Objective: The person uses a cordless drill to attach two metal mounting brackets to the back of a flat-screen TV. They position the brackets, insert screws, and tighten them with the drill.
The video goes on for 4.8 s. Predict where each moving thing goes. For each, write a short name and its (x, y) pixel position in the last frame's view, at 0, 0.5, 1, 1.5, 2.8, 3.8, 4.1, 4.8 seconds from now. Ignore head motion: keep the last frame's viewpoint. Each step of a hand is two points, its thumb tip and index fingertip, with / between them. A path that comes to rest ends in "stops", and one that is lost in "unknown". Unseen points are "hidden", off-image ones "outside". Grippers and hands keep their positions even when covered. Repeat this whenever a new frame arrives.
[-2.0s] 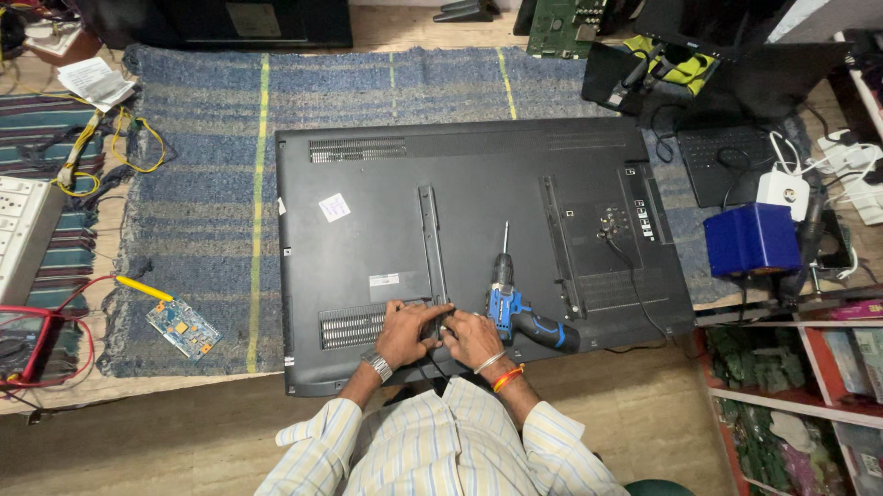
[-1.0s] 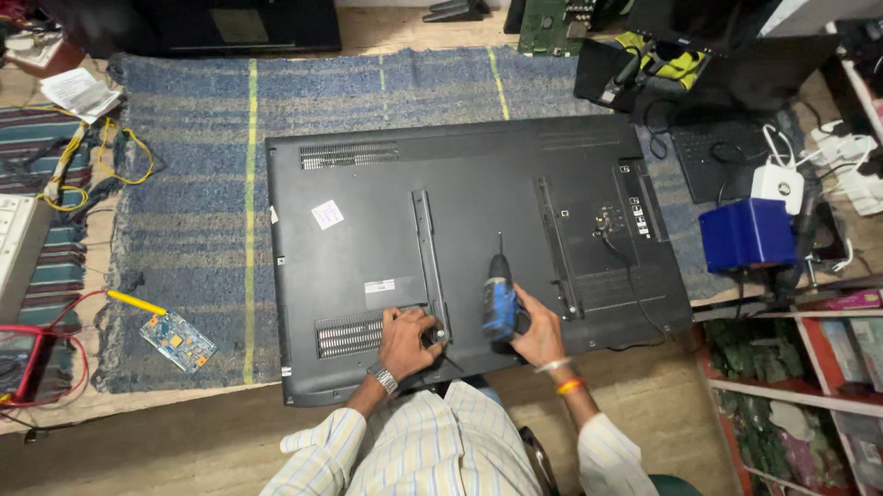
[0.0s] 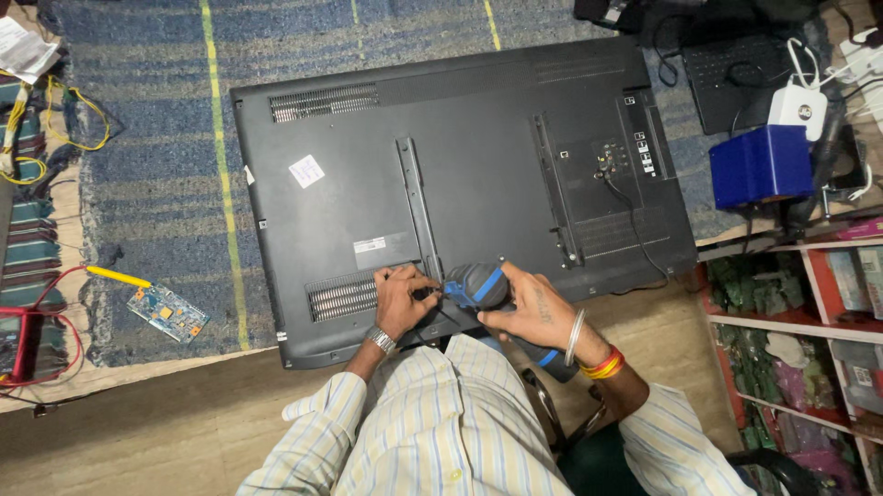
blue and black cordless drill: (483, 291) (462, 284) (461, 207) (416, 89) (421, 81) (642, 63) (636, 52) (595, 66)
left hand: (438, 297)/(437, 289) (436, 300)/(430, 285) (431, 240)/(420, 228) (398, 141)/(401, 136) (402, 134)/(404, 118) (529, 116)/(543, 90) (551, 113)/(561, 98) (542, 117)/(552, 108)
right hand: (482, 316)/(489, 290) (466, 309)/(479, 263) (459, 235)/(467, 205) (400, 109)/(432, 97) (409, 102)/(429, 82) (638, 76)/(639, 62) (632, 72)/(632, 59) (597, 89)/(613, 45)

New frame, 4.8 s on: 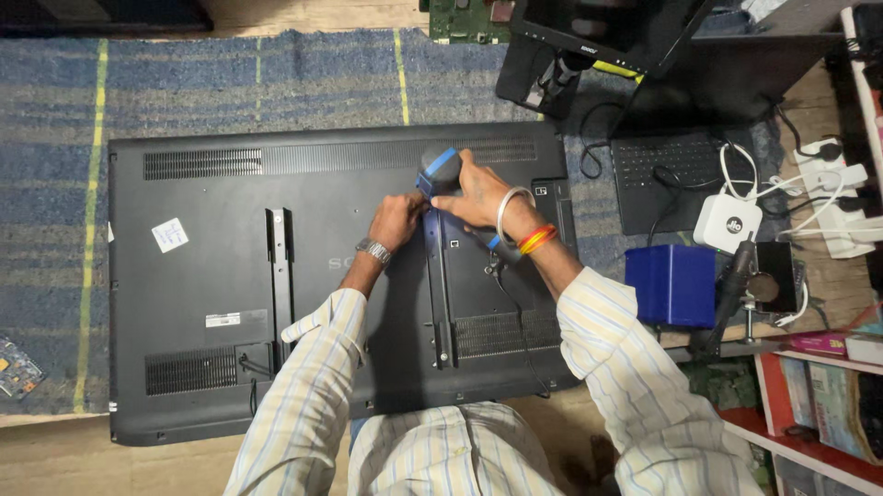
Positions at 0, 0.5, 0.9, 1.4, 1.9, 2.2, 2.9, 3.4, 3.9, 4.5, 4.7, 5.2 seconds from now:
blue and black cordless drill: (443, 175) (479, 267) (480, 346) (474, 351) (472, 352) (475, 364) (366, 400) (50, 304) (2, 199) stops
black TV power cord: (521, 324) (521, 324) (521, 324) (521, 324) (521, 324) (521, 324) (521, 324) (521, 324) (521, 324) (521, 324) (521, 324) (494, 301)
left hand: (414, 209)/(426, 200) (433, 282)/(436, 279) (434, 349)/(443, 352) (439, 359)/(444, 356) (438, 354)/(440, 353) (446, 370)/(449, 363) (332, 494)/(331, 432) (17, 356)/outside (21, 262)/outside (158, 326)/(138, 308) (275, 341)/(253, 314) (339, 365)/(311, 333)
right hand: (434, 202)/(466, 154) (464, 297)/(484, 261) (464, 393)/(495, 356) (457, 405)/(498, 355) (457, 413)/(496, 362) (463, 433)/(497, 377) (376, 433)/(348, 400) (354, 360)/(346, 346) (333, 398)/(335, 381) (468, 337)/(492, 313) (487, 323)/(521, 298) (475, 295)/(480, 295)

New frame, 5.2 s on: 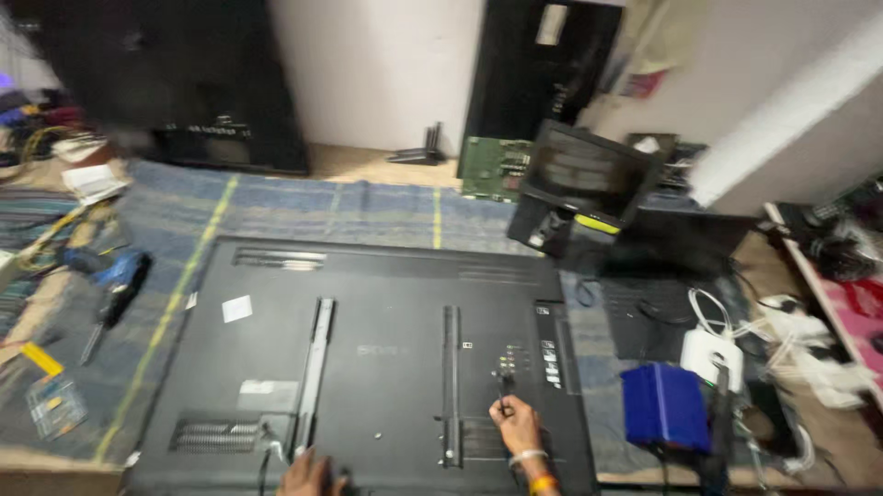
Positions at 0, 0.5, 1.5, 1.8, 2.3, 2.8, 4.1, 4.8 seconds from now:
black TV power cord: (506, 420) (395, 471) (152, 283) outside outside outside hidden hidden
left hand: (348, 469)/(328, 428) (351, 492)/(374, 459) (11, 461)/outside outside outside outside (333, 447)/(354, 427) (462, 450)/(469, 434)
right hand: (488, 408)/(493, 409) outside (166, 346)/(169, 331) outside outside outside (383, 432)/(390, 419) (733, 434)/(731, 428)

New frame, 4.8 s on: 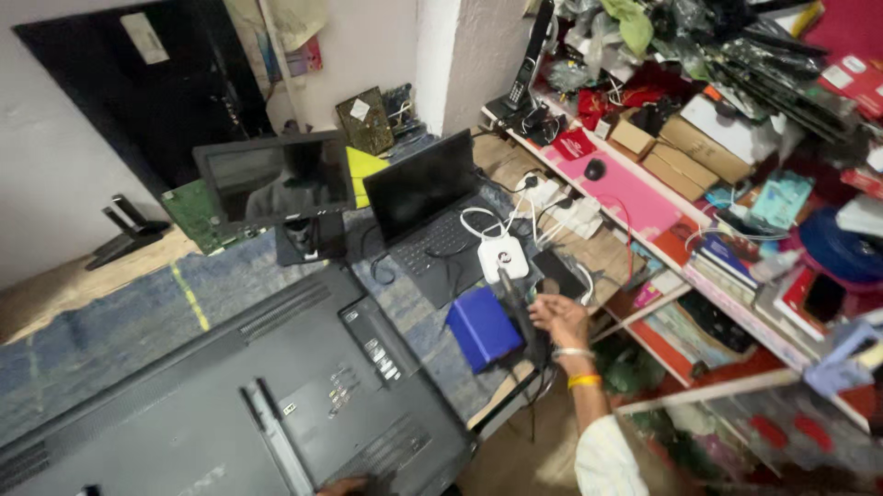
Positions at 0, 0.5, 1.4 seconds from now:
white charging cable: (589, 282) (558, 228) (469, 248)
left hand: (376, 483)/(376, 463) (391, 429)/(387, 414) (469, 256)/(471, 251)
right hand: (536, 306)/(534, 301) (574, 209)/(566, 214) (490, 256)/(477, 258)

